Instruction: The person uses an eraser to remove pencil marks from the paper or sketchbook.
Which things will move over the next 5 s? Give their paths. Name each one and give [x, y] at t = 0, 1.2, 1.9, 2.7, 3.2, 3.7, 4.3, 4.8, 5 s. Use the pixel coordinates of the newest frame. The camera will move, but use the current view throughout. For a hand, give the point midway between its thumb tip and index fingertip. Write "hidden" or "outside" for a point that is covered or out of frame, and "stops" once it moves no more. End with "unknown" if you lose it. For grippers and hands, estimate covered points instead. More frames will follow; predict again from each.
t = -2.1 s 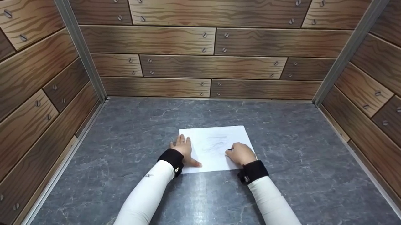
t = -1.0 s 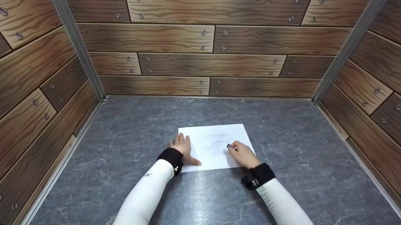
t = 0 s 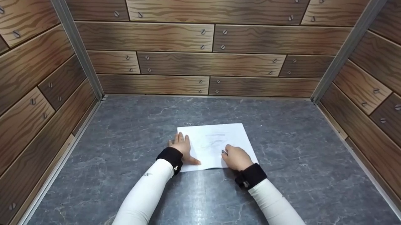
right hand: [230, 156] [233, 155] [233, 156] [230, 147] [228, 153] [228, 154] [229, 153] [230, 153] [234, 151]

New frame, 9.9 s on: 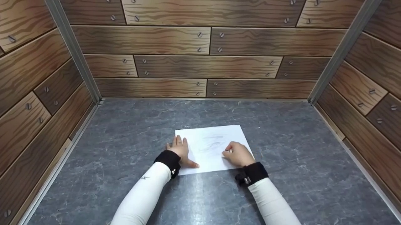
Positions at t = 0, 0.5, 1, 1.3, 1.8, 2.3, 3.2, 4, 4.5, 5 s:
small white eraser with dark sleeve: [227, 153] [231, 151] [235, 149] [238, 148] [238, 148] [237, 148] [218, 153] [213, 153] [203, 154] [209, 152]

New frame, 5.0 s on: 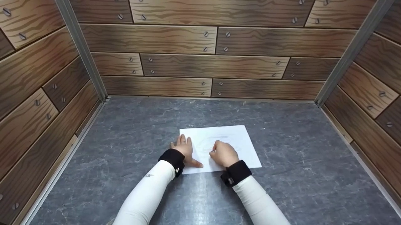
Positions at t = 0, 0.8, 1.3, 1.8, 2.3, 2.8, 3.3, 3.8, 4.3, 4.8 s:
small white eraser with dark sleeve: [213, 152] [207, 153] [210, 153] [213, 152] [213, 152] [210, 153] [213, 152] [224, 150] [224, 149] [228, 150]
right hand: [217, 155] [213, 156] [215, 156] [218, 155] [219, 155] [216, 156] [218, 154] [227, 153] [226, 152] [230, 153]

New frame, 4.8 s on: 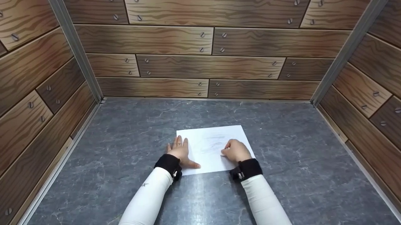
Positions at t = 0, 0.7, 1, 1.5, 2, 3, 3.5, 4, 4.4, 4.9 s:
small white eraser with dark sleeve: [225, 151] [227, 148] [224, 150] [225, 150] [225, 150] [224, 150] [223, 151] [227, 148] [233, 148] [235, 147]
right hand: [227, 153] [230, 151] [228, 154] [229, 154] [229, 153] [228, 154] [229, 153] [231, 152] [236, 151] [237, 151]

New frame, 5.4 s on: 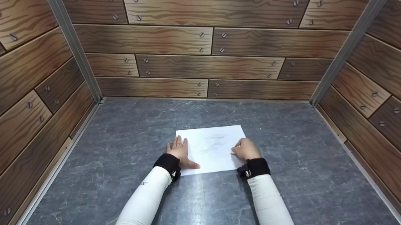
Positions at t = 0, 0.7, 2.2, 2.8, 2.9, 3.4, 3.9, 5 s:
small white eraser with dark sleeve: [236, 148] [231, 147] [237, 146] [233, 146] [230, 147] [223, 149] [226, 147] [234, 148]

